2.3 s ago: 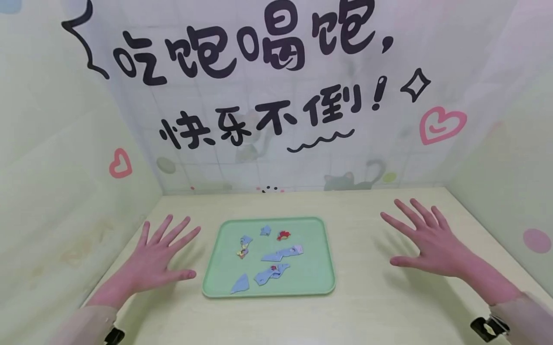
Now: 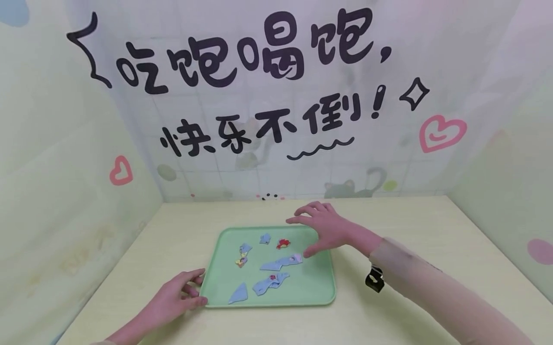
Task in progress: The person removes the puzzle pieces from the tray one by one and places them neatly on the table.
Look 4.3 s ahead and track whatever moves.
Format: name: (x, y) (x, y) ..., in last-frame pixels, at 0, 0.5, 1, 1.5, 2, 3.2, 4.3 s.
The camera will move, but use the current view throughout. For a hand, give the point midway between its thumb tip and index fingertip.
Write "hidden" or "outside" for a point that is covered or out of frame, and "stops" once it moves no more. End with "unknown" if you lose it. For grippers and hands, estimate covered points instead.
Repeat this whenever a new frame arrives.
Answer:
long blue puzzle piece with pink marking: (290, 260) (290, 260) (290, 260) (290, 260) (289, 258) (310, 222) (338, 220)
right hand: (286, 237) (280, 243) (282, 255) (283, 258) (283, 256) (307, 221) (333, 220)

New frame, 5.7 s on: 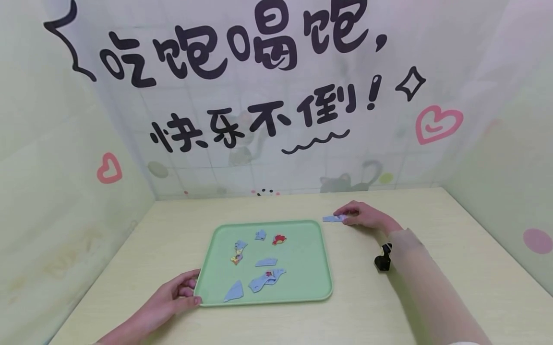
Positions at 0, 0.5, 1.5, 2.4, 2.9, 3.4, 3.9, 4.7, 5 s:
small red puzzle piece: (279, 240) (279, 240) (279, 240) (279, 240) (279, 240) (279, 240) (279, 240) (287, 221) (295, 213)
right hand: (329, 217) (329, 217) (322, 212) (276, 214) (267, 229) (267, 237) (269, 240) (276, 221) (283, 213)

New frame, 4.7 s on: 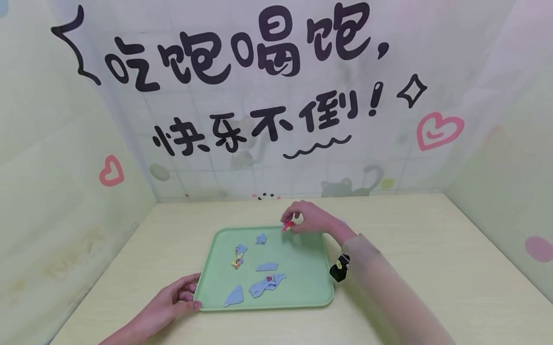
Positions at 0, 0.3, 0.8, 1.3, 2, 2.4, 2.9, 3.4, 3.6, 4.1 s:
small red puzzle piece: (289, 225) (296, 217) (315, 206) (334, 204) (353, 208) (358, 215) (359, 220) stops
right hand: (277, 225) (284, 217) (303, 207) (322, 205) (341, 208) (346, 215) (347, 220) stops

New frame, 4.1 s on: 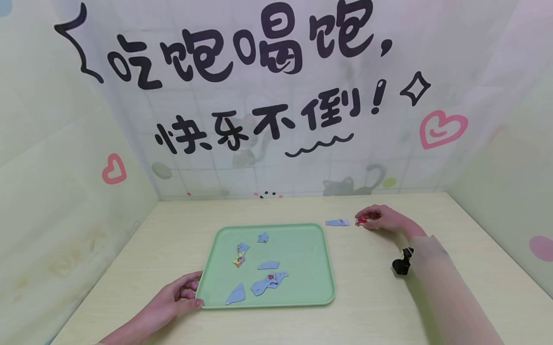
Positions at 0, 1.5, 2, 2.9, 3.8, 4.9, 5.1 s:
small star-like blue puzzle piece: (263, 238) (263, 238) (263, 238) (263, 238) (264, 240) (272, 236) (279, 232)
right hand: (350, 221) (300, 207) (264, 220) (251, 238) (253, 241) (262, 237) (268, 232)

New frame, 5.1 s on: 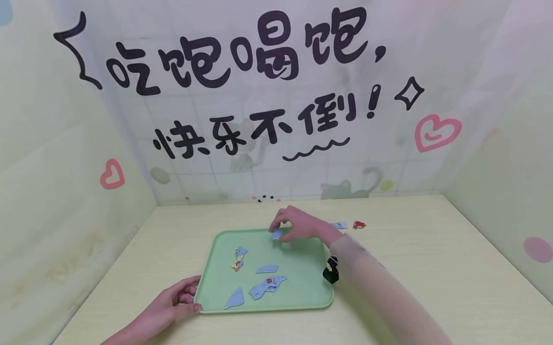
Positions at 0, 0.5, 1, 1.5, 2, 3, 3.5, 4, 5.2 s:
small star-like blue puzzle piece: (276, 235) (298, 220) (323, 208) (346, 206) (363, 208) (377, 222) stops
right hand: (266, 236) (288, 221) (311, 210) (335, 208) (352, 209) (365, 221) stops

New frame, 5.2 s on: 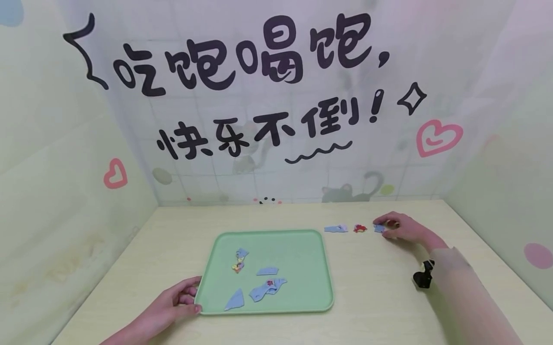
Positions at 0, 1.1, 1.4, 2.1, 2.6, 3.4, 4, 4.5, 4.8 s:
plain blue tapered puzzle piece: (268, 271) (268, 271) (268, 271) (268, 271) (268, 271) (266, 271) (268, 270) (270, 265) (274, 260)
right hand: (367, 228) (329, 206) (306, 213) (264, 243) (257, 259) (259, 271) (261, 269) (263, 263) (267, 259)

